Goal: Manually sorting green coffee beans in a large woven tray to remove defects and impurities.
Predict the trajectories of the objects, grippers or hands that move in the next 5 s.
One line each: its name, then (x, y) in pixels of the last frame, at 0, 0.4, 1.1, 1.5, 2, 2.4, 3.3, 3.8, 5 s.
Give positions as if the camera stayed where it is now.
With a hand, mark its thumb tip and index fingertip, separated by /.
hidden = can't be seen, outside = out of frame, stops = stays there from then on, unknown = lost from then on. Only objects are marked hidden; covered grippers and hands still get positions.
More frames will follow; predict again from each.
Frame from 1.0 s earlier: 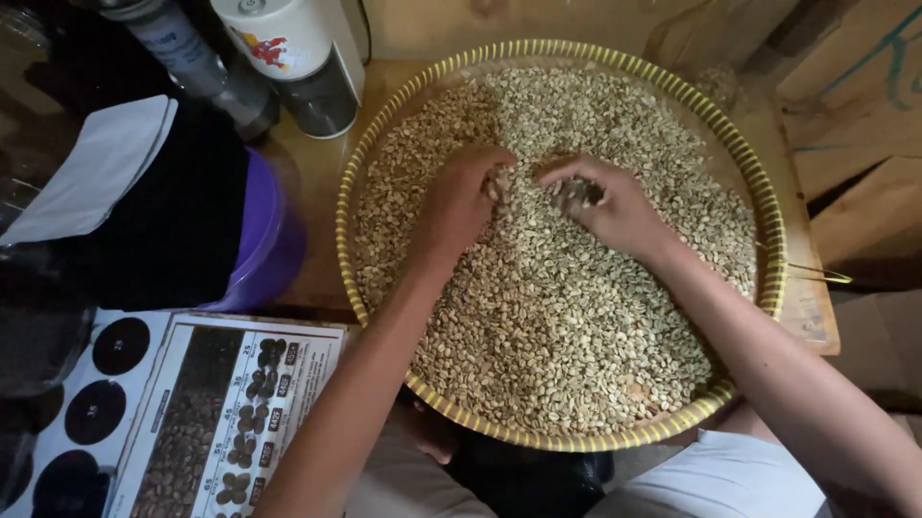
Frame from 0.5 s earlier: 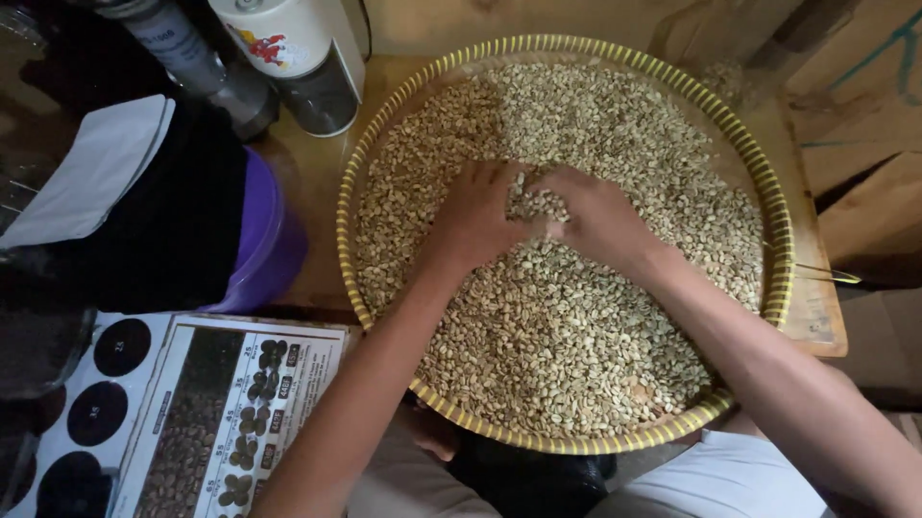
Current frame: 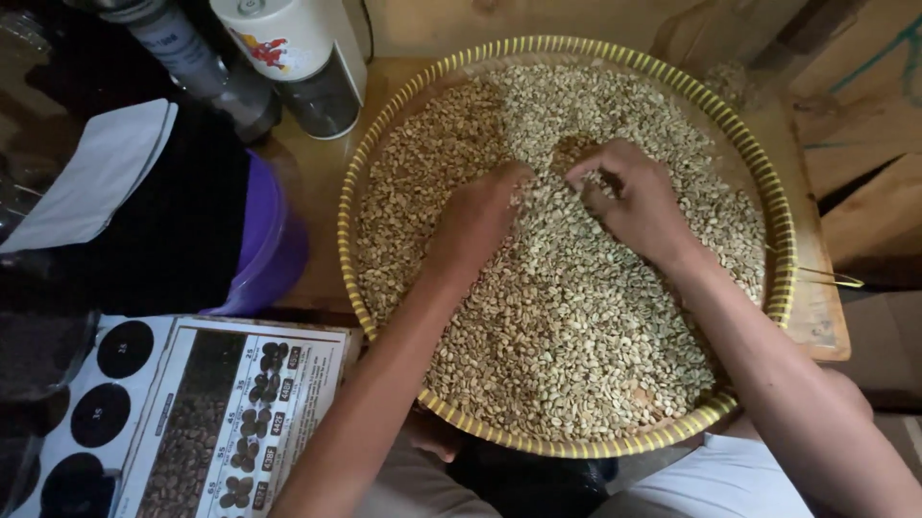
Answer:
left hand: (509, 206)/(532, 168) (514, 192)/(527, 172) (533, 205)/(529, 190) (520, 212)/(517, 205) (520, 204)/(514, 210) (523, 206)/(516, 215) (523, 218)/(522, 211) (519, 220)/(521, 213) (522, 213)/(527, 195)
right hand: (585, 185)/(569, 172) (577, 184)/(572, 171) (567, 200)/(562, 167) (562, 271)/(556, 256) (567, 293)/(553, 276) (562, 290)/(551, 272) (559, 260)/(553, 255) (545, 260)/(544, 252) (590, 195)/(578, 205)

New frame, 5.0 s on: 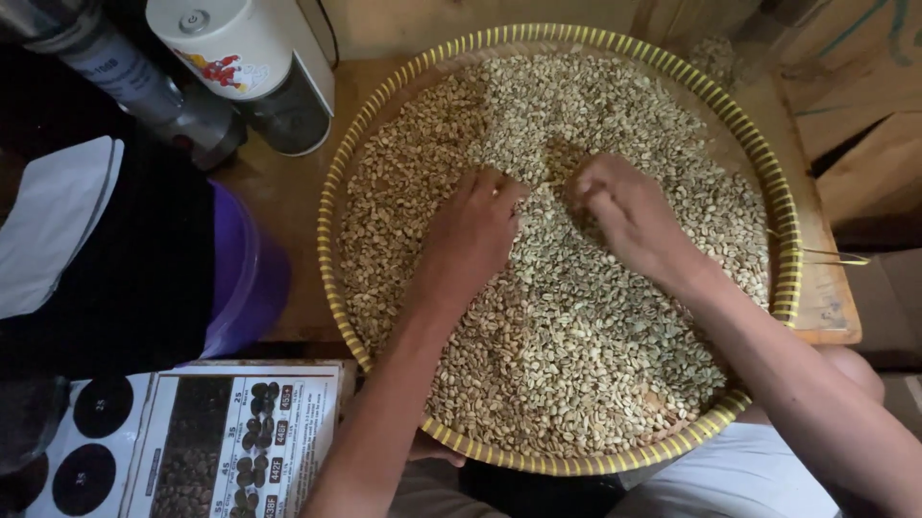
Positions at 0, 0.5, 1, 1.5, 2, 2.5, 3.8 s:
left hand: (513, 218)/(516, 198) (500, 186)/(495, 177) (513, 186)/(502, 195) (505, 179)/(501, 178) (548, 267)/(536, 244) (535, 228)/(531, 215) (537, 238)/(534, 235)
right hand: (584, 193)/(572, 203) (540, 270)/(541, 281) (580, 260)/(595, 306) (578, 169)/(572, 194) (586, 154)/(569, 162) (585, 226)/(579, 212) (587, 272)/(567, 262)

